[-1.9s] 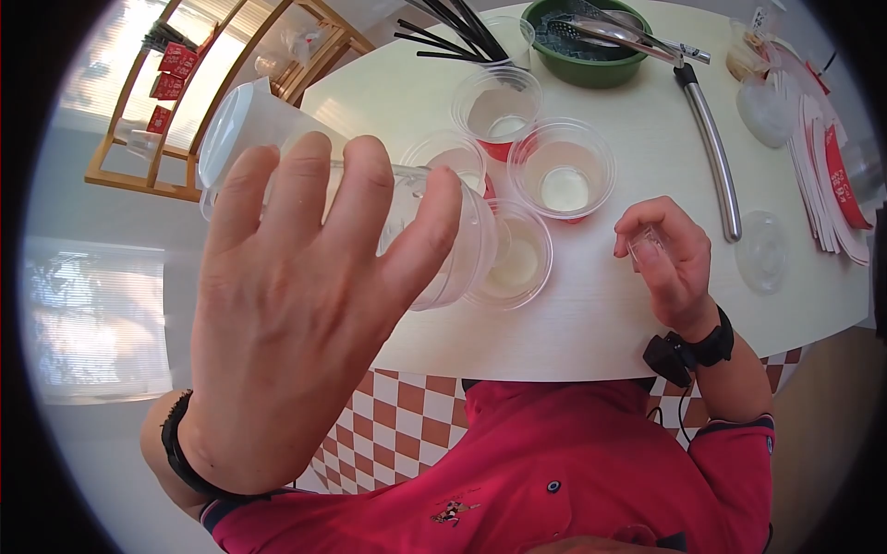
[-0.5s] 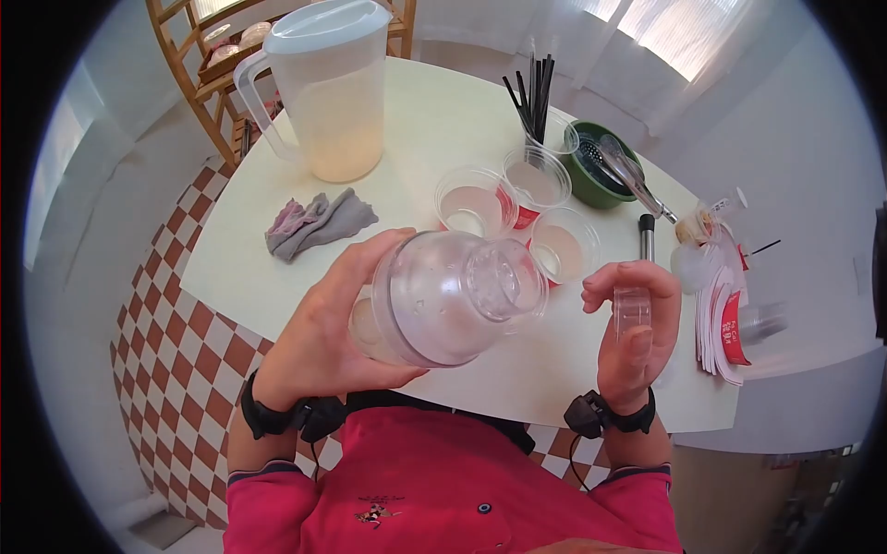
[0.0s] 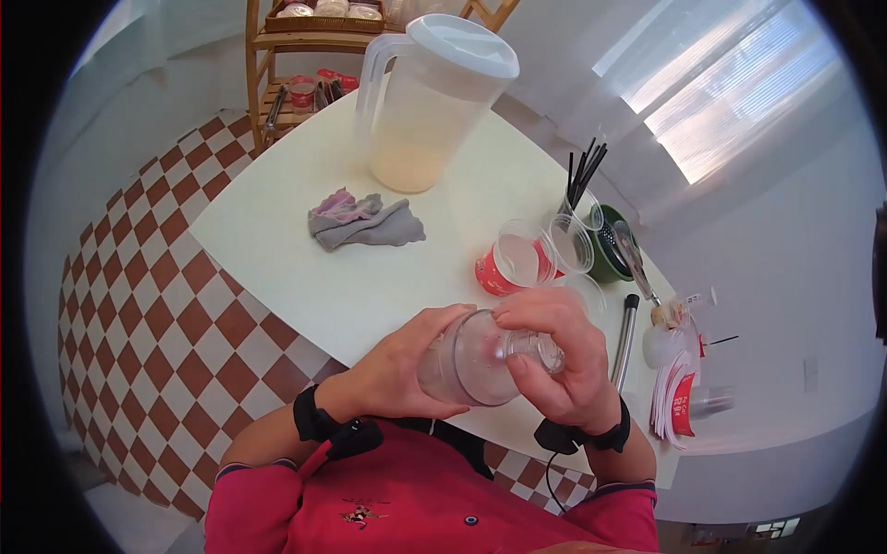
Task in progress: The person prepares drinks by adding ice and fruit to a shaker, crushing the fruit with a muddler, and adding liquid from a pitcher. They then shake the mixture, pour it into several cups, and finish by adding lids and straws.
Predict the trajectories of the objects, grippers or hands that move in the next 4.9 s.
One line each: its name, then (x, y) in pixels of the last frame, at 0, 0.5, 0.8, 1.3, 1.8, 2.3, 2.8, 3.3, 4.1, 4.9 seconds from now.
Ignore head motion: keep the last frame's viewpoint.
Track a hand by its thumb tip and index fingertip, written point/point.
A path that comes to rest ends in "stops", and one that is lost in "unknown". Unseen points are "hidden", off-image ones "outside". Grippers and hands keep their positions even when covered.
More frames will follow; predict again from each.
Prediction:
clear plastic shaker cup: (441, 364) (437, 358) (437, 359) (432, 363) (394, 365) (409, 369) (411, 365) (440, 361) (443, 365) (469, 364)
clear domed shaker strainer lid: (488, 357) (479, 354) (480, 352) (447, 360) (405, 354) (411, 358) (407, 359) (468, 369) (492, 365) (565, 333)
small clear shaker cap: (542, 353) (517, 347) (517, 342) (508, 358) (521, 365) (655, 342) (603, 339) (597, 348) stops
left hand: (463, 407)/(473, 309) (461, 404)/(460, 303) (457, 406)/(461, 304) (452, 416)/(452, 310) (423, 409)/(416, 313) (423, 411)/(420, 321) (428, 411)/(432, 326) (453, 413)/(452, 311) (457, 411)/(463, 313) (466, 417)/(479, 307)
right hand: (506, 357)/(510, 320) (489, 370)/(486, 306) (493, 372)/(491, 294) (493, 374)/(524, 311) (517, 397)/(548, 354) (639, 347)/(676, 316) (597, 340)/(613, 340) (591, 354)/(613, 333) (476, 380)/(489, 322) (626, 340)/(567, 281)

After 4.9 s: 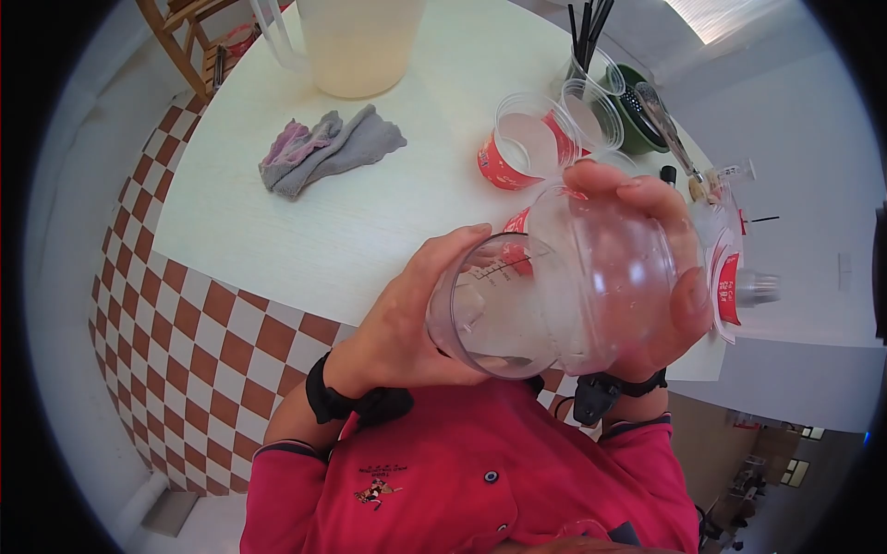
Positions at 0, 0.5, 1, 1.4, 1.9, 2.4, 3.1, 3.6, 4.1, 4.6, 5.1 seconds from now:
clear plastic shaker cup: (488, 307) (564, 327) (559, 343) (523, 345) (507, 340) (499, 333) (485, 329) (520, 328) (533, 304) (480, 272) (589, 200)
clear domed shaker strainer lid: (617, 277) (694, 264) (710, 256) (701, 246) (700, 244) (694, 239) (688, 227) (659, 225) (663, 229) stops
lemon slice: hidden (545, 329) (567, 337) (539, 335) (527, 333) (518, 332) (505, 327) (497, 287) (513, 260) (494, 252) (565, 178)
left hand: (497, 367)/(484, 231) (553, 402)/(565, 239) (553, 400)/(561, 253) (540, 411)/(495, 232) (532, 395)/(474, 225) (514, 391)/(478, 228) (505, 390)/(464, 230) (512, 355)/(523, 224) (516, 329)/(562, 188) (505, 319)/(474, 189) (549, 278)/(624, 63)
right hand: (709, 293)/(611, 188) (757, 258)/(708, 206) (752, 279)/(719, 229) (735, 274)/(711, 228) (734, 262)/(704, 220) (737, 258)/(698, 213) (683, 244)/(711, 218) (643, 235)/(682, 215) (645, 250)/(692, 215) (689, 251)/(729, 225) (665, 142)/(675, 132)

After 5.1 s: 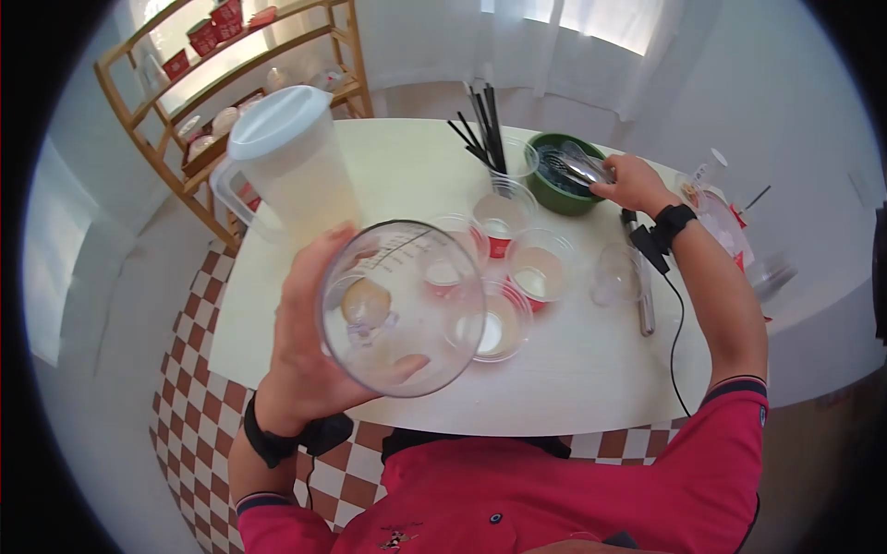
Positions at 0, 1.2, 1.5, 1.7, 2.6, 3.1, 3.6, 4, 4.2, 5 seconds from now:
clear plastic shaker cup: (391, 306) (517, 219) (515, 242) (510, 255) (439, 272) (427, 263) (424, 257) (421, 251) (426, 226) (478, 150)
perforated metal tongs: (589, 169) (582, 219) (564, 249) (547, 265) (481, 288) (468, 269) (475, 263) (480, 254) (520, 237) (642, 111)
lemon slice: (364, 301) hidden hidden hidden hidden hidden hidden hidden (364, 260) (442, 191)
left hand: (416, 360)/(345, 231) (505, 264)/(531, 130) (510, 271)/(541, 158) (502, 284)/(538, 169) (453, 297)/(423, 178) (436, 291)/(392, 172) (435, 291)/(397, 165) (439, 297)/(386, 151) (444, 294)/(384, 138) (500, 208)/(447, 87)
right hand: (596, 190)/(608, 174) (643, 253)/(636, 200) (591, 293)/(603, 238) (586, 302)/(594, 251) (511, 336)/(503, 265) (506, 314)/(495, 251) (532, 304)/(522, 258) (552, 295)/(538, 241) (577, 269)/(560, 219) (659, 140)/(653, 131)

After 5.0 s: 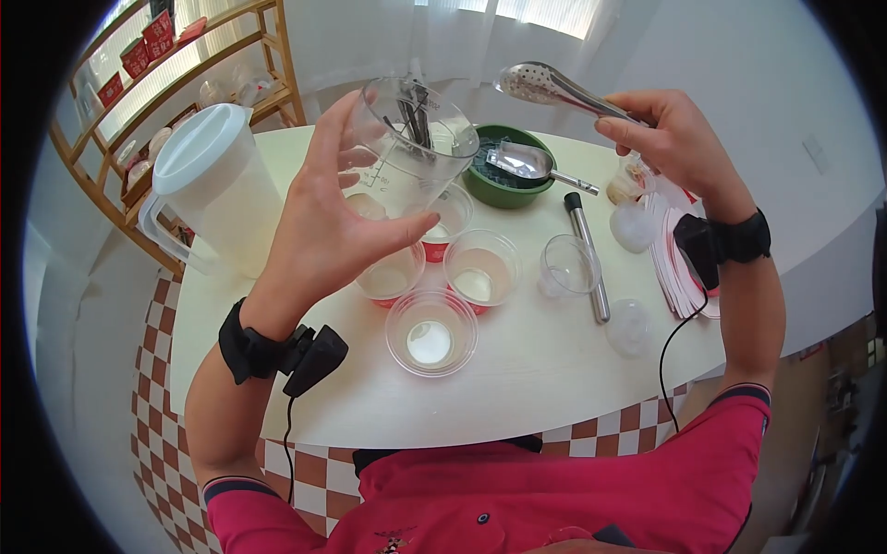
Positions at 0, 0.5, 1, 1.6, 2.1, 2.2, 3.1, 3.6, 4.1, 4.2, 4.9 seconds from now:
clear plastic shaker cup: (399, 159) (386, 183) (357, 286) (373, 283) (361, 255) (360, 239) (358, 217) (565, 130) (640, 142) (647, 147) (652, 141)
perforated metal tongs: (582, 98) (548, 152) (493, 285) (399, 292) (426, 267) (447, 239) (574, 140) (719, 223) (704, 234) stops
lemon slice: (363, 209) (335, 220) hidden hidden hidden (310, 274) (318, 258) (515, 144) hidden hidden hidden
left hand: (427, 220)/(362, 93) (402, 252)/(351, 111) (376, 295)/(329, 210) (378, 293)/(347, 218) (383, 304)/(324, 180) (382, 298)/(323, 164) (370, 281)/(326, 148) (543, 186)/(574, 74) (620, 160)/(655, 123) (628, 155)/(667, 134) (649, 144)/(673, 160)
right hand: (601, 129)/(594, 119) (558, 167)/(567, 160) (574, 312)/(562, 254) (436, 323)/(460, 294) (464, 282)/(473, 253) (499, 264)/(501, 233) (579, 162)/(591, 155) (712, 252)/(710, 236) (691, 256)/(704, 244) stops

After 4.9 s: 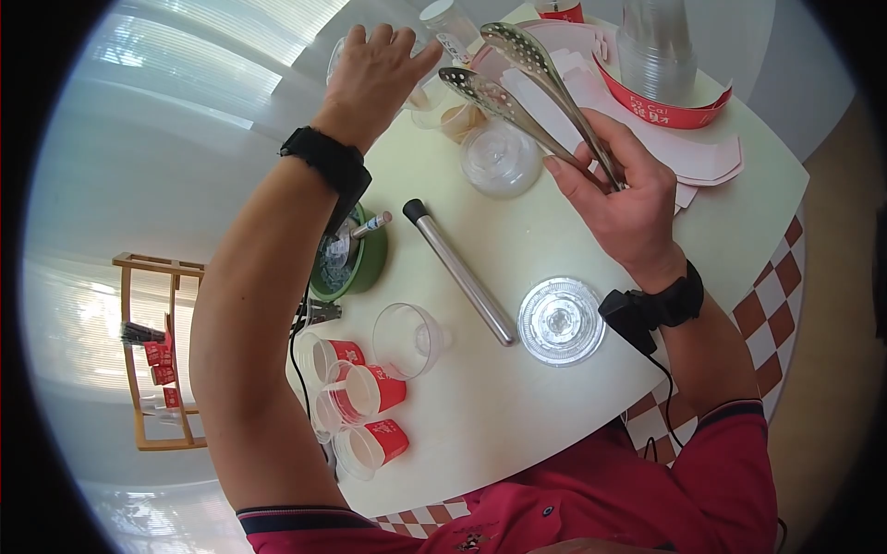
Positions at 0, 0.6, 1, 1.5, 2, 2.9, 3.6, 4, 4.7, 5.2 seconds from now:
clear plastic shaker cup: (381, 72) (347, 73) (261, 334) (272, 537) (333, 511) (347, 495) (342, 496) (340, 493) (341, 494) (356, 492)
clear domed shaker strainer lid: (409, 341) (409, 341) (409, 341) (409, 341) (409, 341) (409, 341) (405, 338) (419, 317) (405, 318) (368, 341)
perforated metal tongs: (543, 108) (543, 111) (545, 109) (501, 146) (387, 300) (339, 238) stops
left hand: (388, 75)/(435, 41) (341, 109)/(332, 30) (303, 326)/(172, 307) (302, 538)/(234, 521) (355, 512)/(310, 503) (371, 497)/(324, 487) (365, 497)/(317, 488) (367, 495)/(316, 489) (369, 497)/(317, 488) (388, 498)/(326, 487)
right hand: (553, 164)/(574, 113) (557, 167)/(576, 117) (551, 171)/(564, 123) (500, 240)/(496, 181) (379, 384)/(372, 343) (325, 275)/(311, 233) (415, 381)/(365, 305) (413, 378)/(425, 272) (396, 367)/(403, 292) (376, 389)/(353, 324)

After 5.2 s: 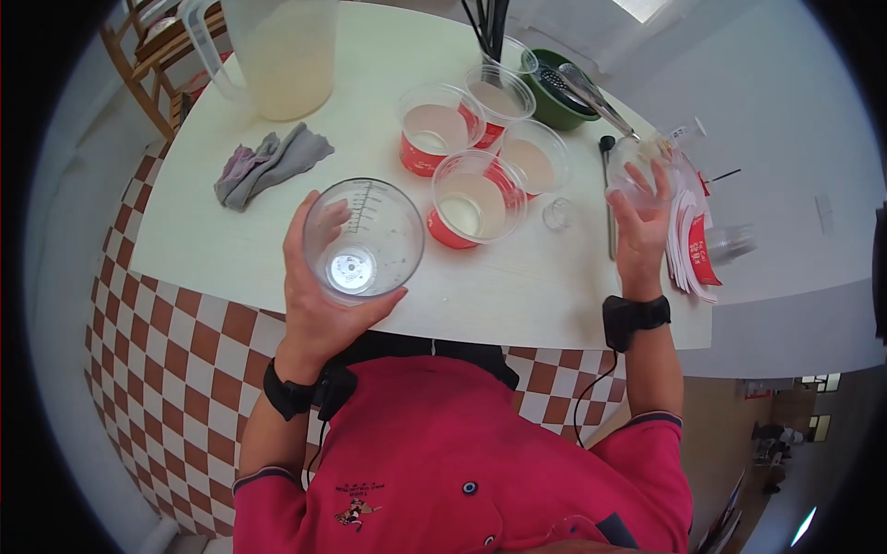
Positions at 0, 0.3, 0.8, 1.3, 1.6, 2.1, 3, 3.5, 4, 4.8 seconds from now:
clear plastic shaker cup: (360, 245) (406, 271) (397, 276) (355, 298) (355, 302) (362, 302) (364, 292) (360, 291) (356, 298) (351, 299)
clear domed shaker strainer lid: (642, 176) (557, 241) (483, 233) (373, 280) (366, 284) (360, 291) (400, 258) (405, 261) (412, 268) (377, 285)
small clear shaker cap: (557, 215) (557, 215) (557, 215) (557, 215) (557, 215) (557, 215) (596, 234) (442, 250) (451, 248) (421, 267)
left hand: (395, 293)/(315, 194) (419, 324)/(354, 218) (413, 329)/(354, 225) (405, 328)/(345, 229) (407, 325)/(340, 230) (397, 333)/(328, 241) (415, 330)/(332, 222) (414, 329)/(338, 225) (404, 332)/(335, 232) (404, 329)/(335, 230)
right hand: (614, 195)/(650, 162) (542, 300)/(565, 161) (509, 286)/(434, 183) (391, 337)/(305, 268) (354, 336)/(302, 271) (588, 205)/(626, 136) (567, 275)/(567, 205) (429, 302)/(331, 241) (388, 309)/(332, 220) (324, 288)/(276, 235)

